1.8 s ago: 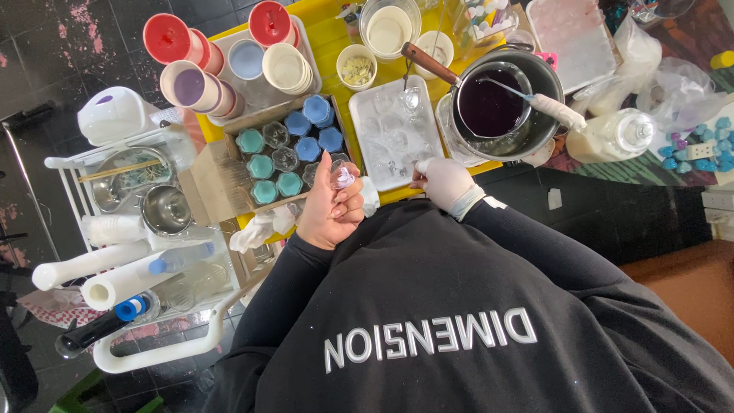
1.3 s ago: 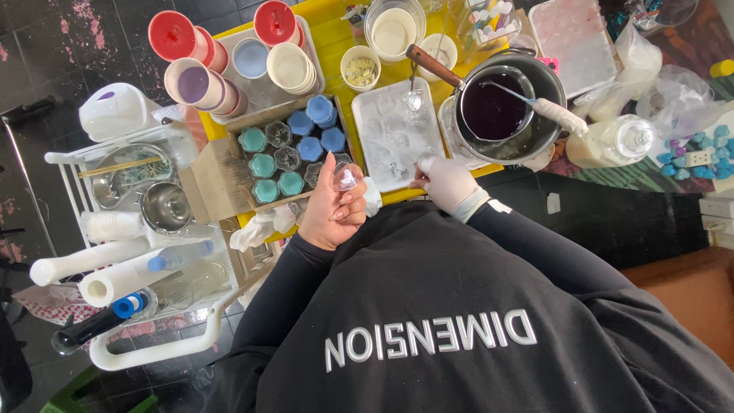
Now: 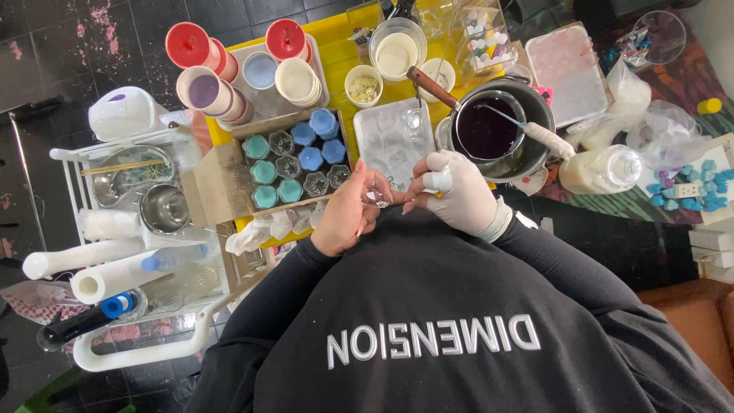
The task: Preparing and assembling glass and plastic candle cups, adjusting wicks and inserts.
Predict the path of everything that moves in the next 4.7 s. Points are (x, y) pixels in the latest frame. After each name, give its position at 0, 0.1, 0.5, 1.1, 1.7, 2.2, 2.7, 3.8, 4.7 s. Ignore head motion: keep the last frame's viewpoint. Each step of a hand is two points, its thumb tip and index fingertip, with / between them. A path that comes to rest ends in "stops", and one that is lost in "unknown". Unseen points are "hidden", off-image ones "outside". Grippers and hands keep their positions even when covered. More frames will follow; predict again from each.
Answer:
small clear candle cup: (375, 192) (375, 191) (369, 185) (373, 183) (378, 187) (386, 191) (389, 183) stops
left hand: (357, 162)/(383, 196) (356, 160)/(382, 195) (352, 157)/(377, 188) (355, 158)/(379, 186) (356, 161)/(385, 189) (362, 164)/(390, 191) (377, 163)/(400, 171) (357, 174)/(398, 178) (350, 168)/(399, 178)
right hand: (408, 210)/(410, 195) (407, 210)/(411, 194) (411, 193)/(411, 183) (414, 192)/(414, 186) (416, 185)/(422, 174) (422, 182)/(425, 172) (400, 192)/(399, 181) stops

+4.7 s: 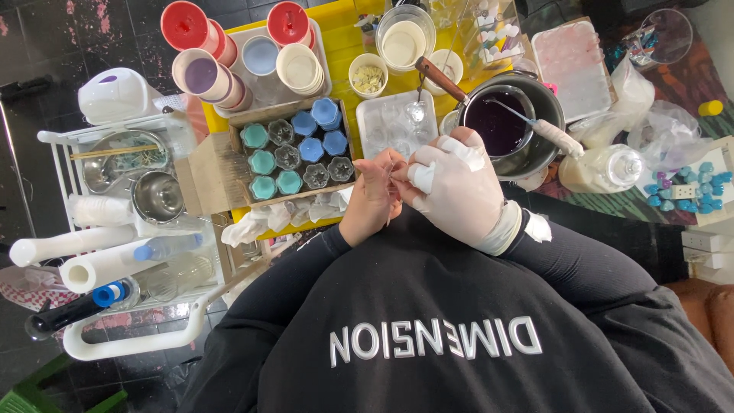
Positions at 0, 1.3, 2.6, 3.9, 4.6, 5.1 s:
small clear candle cup: (395, 178) (401, 176) (411, 171) (412, 174) (415, 184) (413, 184)
left hand: (357, 163)/(406, 175) (369, 154)/(414, 163) (384, 167)/(413, 147) (388, 172)/(413, 162) (402, 166)/(418, 173) (398, 165)/(418, 169)
right hand: (402, 190)/(405, 178) (401, 189)/(407, 174) (420, 184)/(427, 166) (433, 178)/(442, 157) (423, 187)/(427, 181) (422, 190)/(425, 180)

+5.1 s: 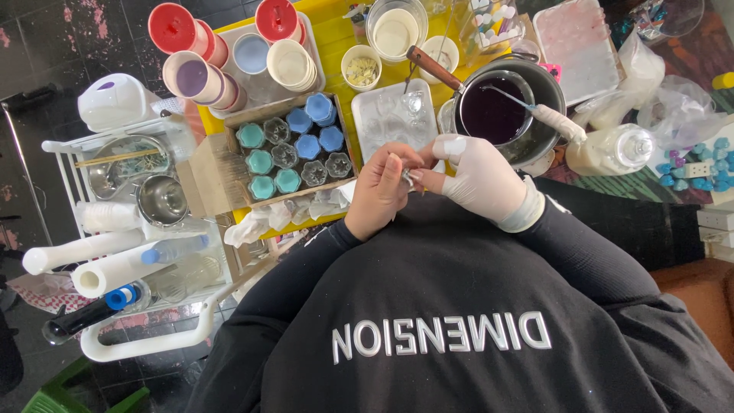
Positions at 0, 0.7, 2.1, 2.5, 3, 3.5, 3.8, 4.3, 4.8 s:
small clear candle cup: (409, 178) (408, 171) (403, 164) (396, 162) (390, 159) (356, 112) (352, 109) (360, 116) (360, 116)
left hand: (393, 159)/(414, 162) (387, 163)/(405, 153) (374, 151)/(400, 147) (370, 146)/(394, 143) (349, 149)/(371, 138) (327, 183)/(339, 182) (328, 186)/(336, 183) (338, 181)/(348, 179) (338, 178)/(349, 175)
right hand: (419, 183)/(421, 173) (409, 175)/(409, 161) (408, 176)/(406, 148) (409, 172)/(408, 132) (403, 177)/(403, 139) (372, 123)/(374, 98) (369, 119)/(372, 93) (387, 110)/(393, 99) (394, 100)/(399, 102)

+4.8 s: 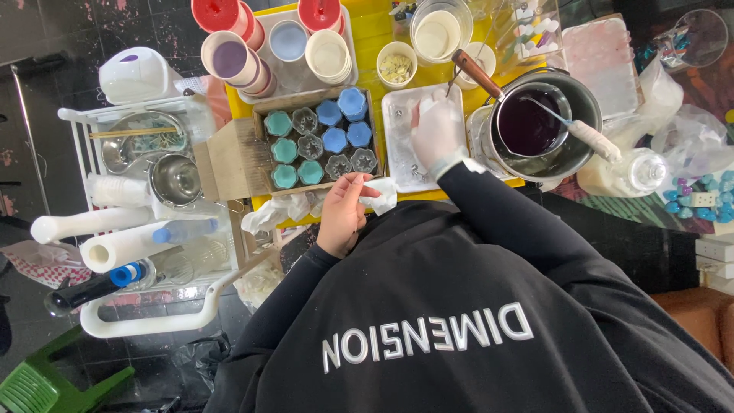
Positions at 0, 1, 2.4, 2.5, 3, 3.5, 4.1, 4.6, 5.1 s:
small clear candle cup: (429, 115) (345, 209) (383, 197) (384, 198) (390, 204) (390, 193) (389, 181) (388, 183) (391, 188)
left hand: (357, 179)/(367, 177) (325, 186)/(344, 195) (387, 173)/(393, 183) (390, 177)/(396, 185) (395, 184)/(402, 194) (398, 184)/(401, 190) (364, 146)/(396, 162) (364, 147)/(396, 164) (371, 150)/(405, 180)
right hand: (419, 108)/(424, 110) (392, 66)/(391, 64) (401, 194)/(404, 184) (403, 196)/(405, 185) (405, 203)/(412, 191) (410, 189)/(415, 182) (397, 209)/(399, 205) (398, 205)/(396, 197) (421, 186)/(429, 174)

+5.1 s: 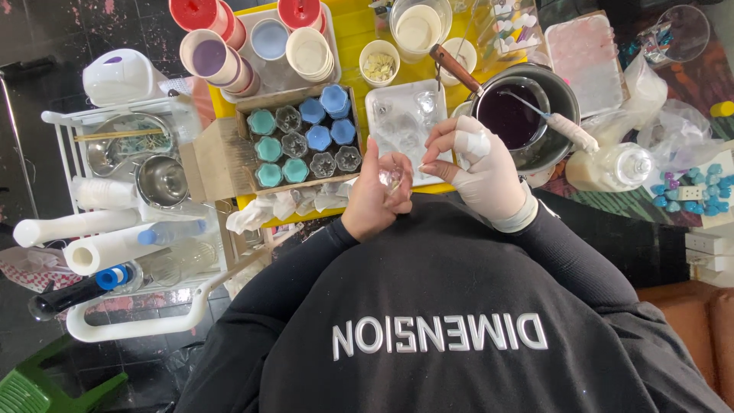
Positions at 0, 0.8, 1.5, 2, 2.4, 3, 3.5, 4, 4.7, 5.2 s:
small clear candle cup: (390, 178) (401, 196) (400, 195) (399, 190) (404, 195) (403, 196) (403, 193) (383, 172) (354, 175) (346, 184)
left hand: (368, 139)/(404, 169) (358, 147)/(413, 179) (364, 145)/(419, 176) (365, 145)/(415, 183) (374, 147)/(423, 186) (374, 150)/(421, 189) (376, 149)/(425, 183) (354, 143)/(400, 158) (331, 139)/(361, 165) (331, 155)/(349, 176)
right hand: (422, 173)/(430, 160) (413, 193)/(404, 184) (407, 191)/(401, 182) (412, 190)/(411, 182) (409, 185)/(404, 179) (417, 189)/(408, 184) (417, 189)/(408, 182) (409, 202)/(412, 190) (426, 190)/(429, 186) (419, 170)/(419, 168)

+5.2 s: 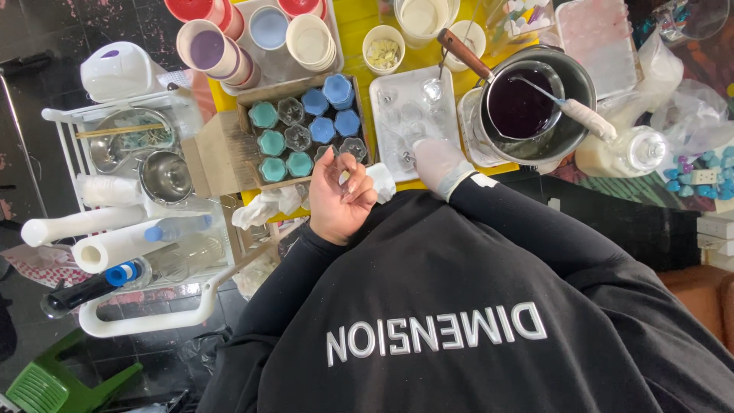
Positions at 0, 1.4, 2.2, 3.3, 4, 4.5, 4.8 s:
small clear candle cup: (345, 178) (383, 187) (380, 185) (392, 174) stops
left hand: (329, 149)/(348, 169) (388, 165)/(420, 159) (381, 159)/(417, 151) (365, 131)/(426, 134) (362, 133)/(432, 140) stops
right hand: (420, 160)/(421, 159) (422, 169)/(427, 161) (423, 161)/(425, 154) (407, 186)/(399, 172) stops

